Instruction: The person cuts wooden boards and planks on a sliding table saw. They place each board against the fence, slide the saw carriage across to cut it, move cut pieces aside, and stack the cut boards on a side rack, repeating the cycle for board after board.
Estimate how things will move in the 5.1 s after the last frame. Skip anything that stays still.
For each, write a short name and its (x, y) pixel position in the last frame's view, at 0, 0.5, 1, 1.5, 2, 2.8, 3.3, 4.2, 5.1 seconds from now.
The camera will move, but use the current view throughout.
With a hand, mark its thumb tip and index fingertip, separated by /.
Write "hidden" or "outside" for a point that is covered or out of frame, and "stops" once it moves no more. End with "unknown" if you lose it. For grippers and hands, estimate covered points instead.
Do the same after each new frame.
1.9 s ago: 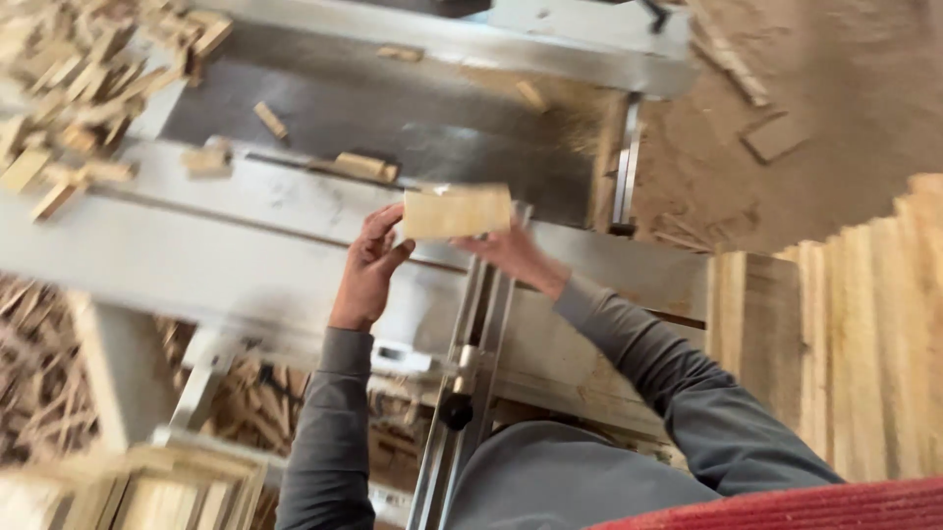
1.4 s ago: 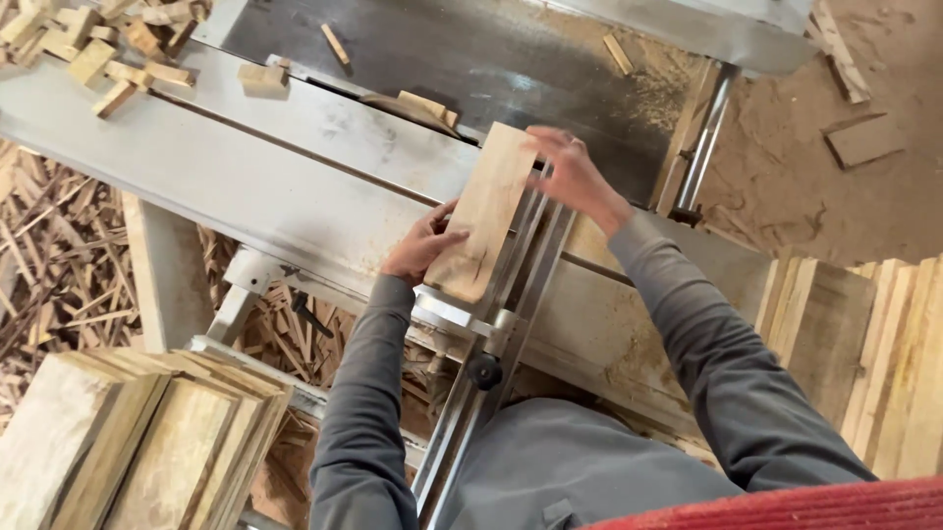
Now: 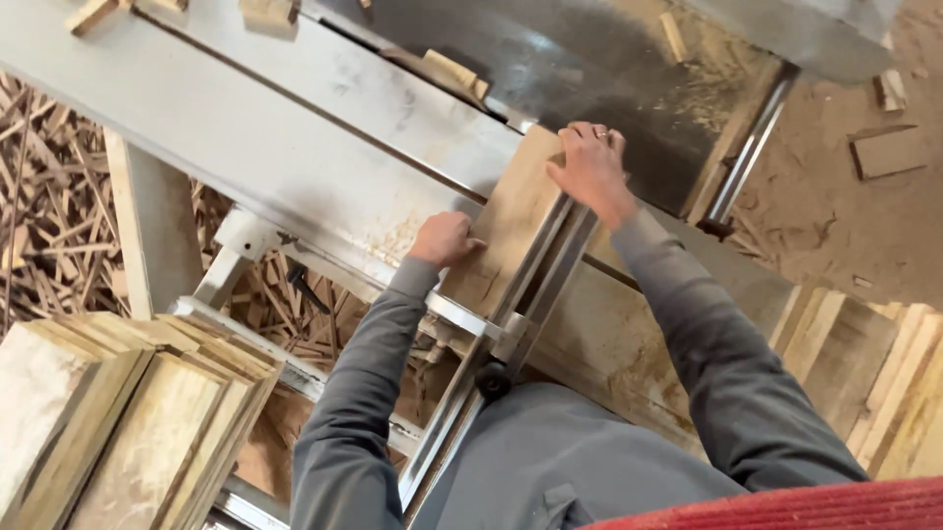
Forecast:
pale wooden boards: (508, 221) (505, 215) (466, 192) (430, 166) (421, 154) (484, 178) (507, 180) (192, 493) (156, 403)
sliding saw carriage with metal fence: (556, 250) (548, 239) (503, 209) (467, 184) (457, 169) (533, 204) (561, 238) stops
left hand: (485, 244)/(465, 236) (474, 247)/(465, 243) (433, 226)/(425, 224) (402, 202)/(393, 199) (400, 193)/(385, 187) (455, 243)/(440, 203) (491, 206)/(487, 191) outside/(121, 507) outside
right hand: (545, 170)/(556, 137) (483, 235)/(484, 215) (439, 209)/(441, 191) (400, 183)/(403, 169) (396, 187)/(409, 192) (458, 227)/(470, 227) (507, 242)/(515, 240) (251, 401)/(249, 362) (335, 350)/(305, 300)

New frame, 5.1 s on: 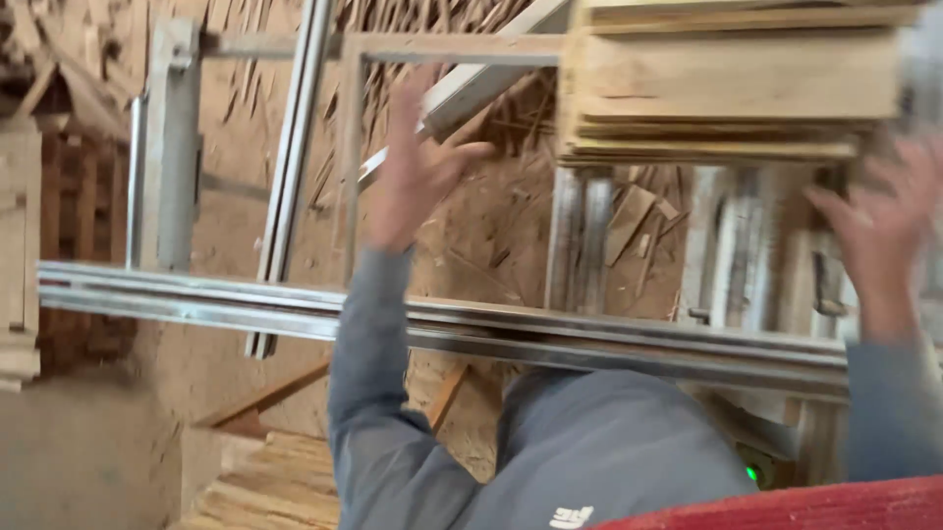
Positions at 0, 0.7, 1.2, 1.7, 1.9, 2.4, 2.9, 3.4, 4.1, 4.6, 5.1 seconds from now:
brown-faced wooden boards: outside outside outside outside outside outside outside (942, 450) (890, 306) (855, 315) (857, 314)
sliding saw carriage with metal fence: (796, 365) (796, 365) outside outside outside outside stops
left hand: (479, 158)/(432, 85) (499, 166)/(493, 149) (732, 444)/(778, 447) (694, 409)/(721, 400) (719, 441)/(751, 435) outside outside outside outside (921, 303)/outside (931, 275)/outside
right hand: (812, 211)/(887, 161) outside outside outside outside outside outside outside outside outside outside

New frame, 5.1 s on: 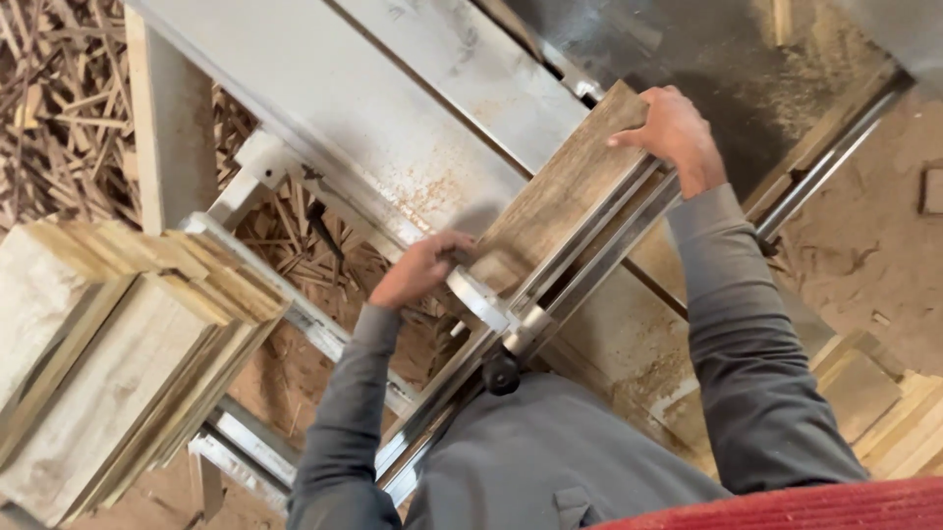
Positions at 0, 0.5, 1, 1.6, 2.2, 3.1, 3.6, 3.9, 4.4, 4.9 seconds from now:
brown-faced wooden boards: (561, 191) (547, 199) (548, 203) (551, 211) (522, 178) (418, 96) (435, 121) (480, 151) (541, 193) (649, 158)
sliding saw carriage with metal fence: (604, 238) (604, 238) (604, 238) (601, 241) (565, 217) (465, 133) (484, 154) (526, 183) (584, 231) (602, 259)
metal flip stop: (480, 297) (490, 314) (496, 313) (483, 314) stops
left hand: (455, 262)/(475, 249) (454, 282)/(463, 265) (455, 280)/(468, 257) (515, 204)/(512, 198) (496, 190)/(483, 179) (404, 110)/(390, 103) (429, 130)/(417, 120) (477, 166)/(460, 134) (540, 182)/(521, 165) (569, 186)/(581, 141)
right hand: (605, 146)/(642, 90) (603, 146)/(623, 117) (595, 153)/(617, 124) (517, 285)/(517, 279) (484, 243)/(488, 245) (375, 161)/(387, 165) (403, 189)/(415, 191) (442, 220)/(456, 224) (521, 258)/(529, 253) (609, 200)/(625, 169)

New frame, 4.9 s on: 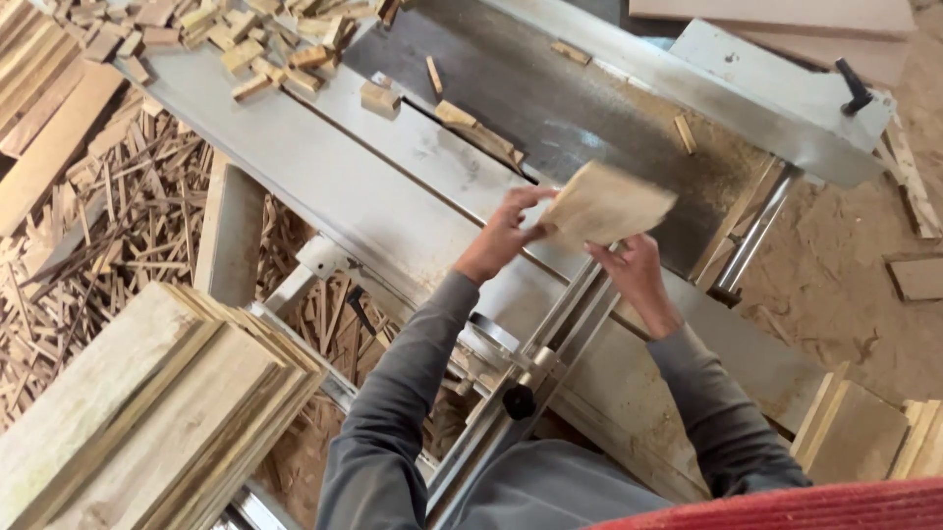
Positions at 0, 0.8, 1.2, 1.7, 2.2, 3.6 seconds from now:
brown-faced wooden boards: (607, 206) (554, 268) (552, 273) (558, 276) (550, 268) (551, 272)
left hand: (551, 226)/(557, 199) (507, 304)/(514, 273) (504, 313)/(507, 289) (524, 304)/(510, 293) (517, 300)/(507, 293) (511, 301)/(498, 293)
right hand: (587, 246)/(595, 223) (587, 214)/(597, 204) (580, 229)/(593, 210) (579, 239)/(594, 211) (526, 283)/(529, 271) (531, 313)/(539, 320)

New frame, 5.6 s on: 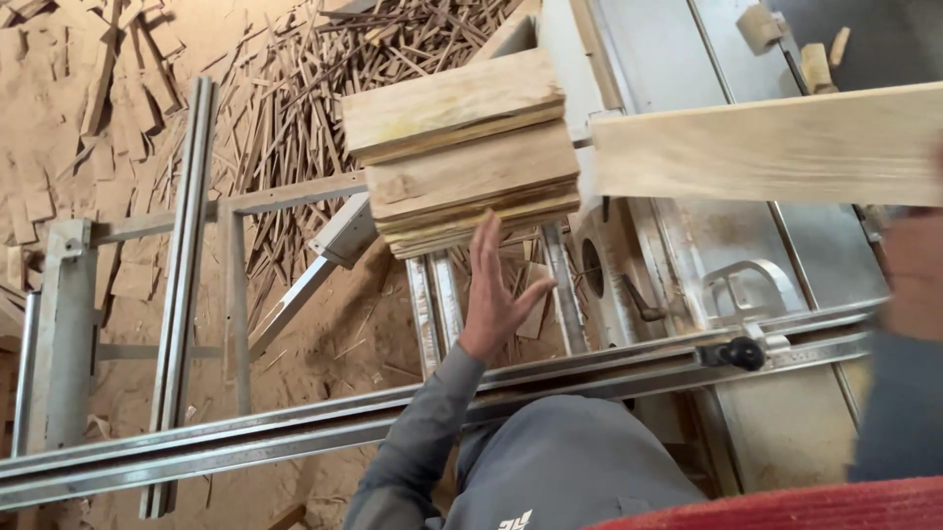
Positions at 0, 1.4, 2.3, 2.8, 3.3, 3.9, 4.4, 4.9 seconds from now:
yellowish wooden boards: outside outside outside outside outside (774, 463) (828, 300) (860, 289)
sliding saw carriage with metal fence: (796, 339) (796, 339) (814, 348) (822, 349) (830, 348) stops
left hand: (552, 285)/(494, 225) (485, 344)/(468, 308) (560, 415)/(578, 389) (587, 412)/(603, 394) (663, 450)/(679, 435) (846, 484)/(877, 461) (903, 299)/(933, 281) (880, 251)/(883, 279)
right hand: (906, 145)/(903, 122) outside outside outside outside (794, 522)/(840, 529) outside outside

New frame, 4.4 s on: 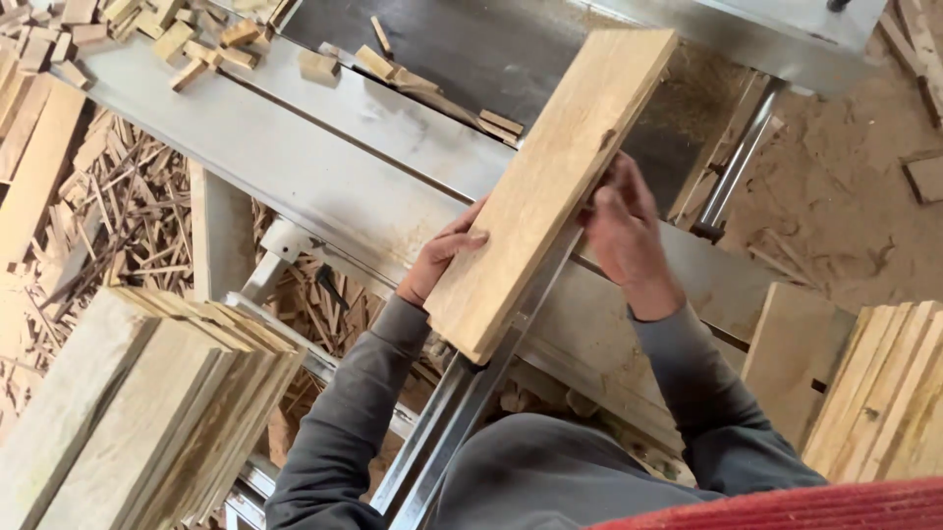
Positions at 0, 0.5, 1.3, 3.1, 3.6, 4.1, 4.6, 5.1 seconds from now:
yellowish wooden boards: (548, 191) (539, 146) (503, 219) (492, 220) (502, 236) (502, 230) (501, 224) (493, 224)
sliding saw carriage with metal fence: (545, 258) (545, 258) (545, 258) (545, 258) (545, 258) (545, 258) (545, 258) (549, 237)
metal flip stop: (445, 305) (445, 305) (445, 305) (449, 327) (454, 340) (454, 337) (486, 311) (486, 311)
left hand: (480, 240)/(503, 192) (464, 197)/(502, 198) (480, 245)/(480, 220) (432, 303)/(445, 282) (415, 322)/(421, 297) (417, 318)/(424, 289) (472, 256)/(465, 244) (485, 263)/(479, 250)
right hand: (611, 197)/(603, 149) (584, 107)/(576, 88) (541, 152)/(551, 136) (527, 181)/(543, 142) (526, 186)/(543, 156) unknown

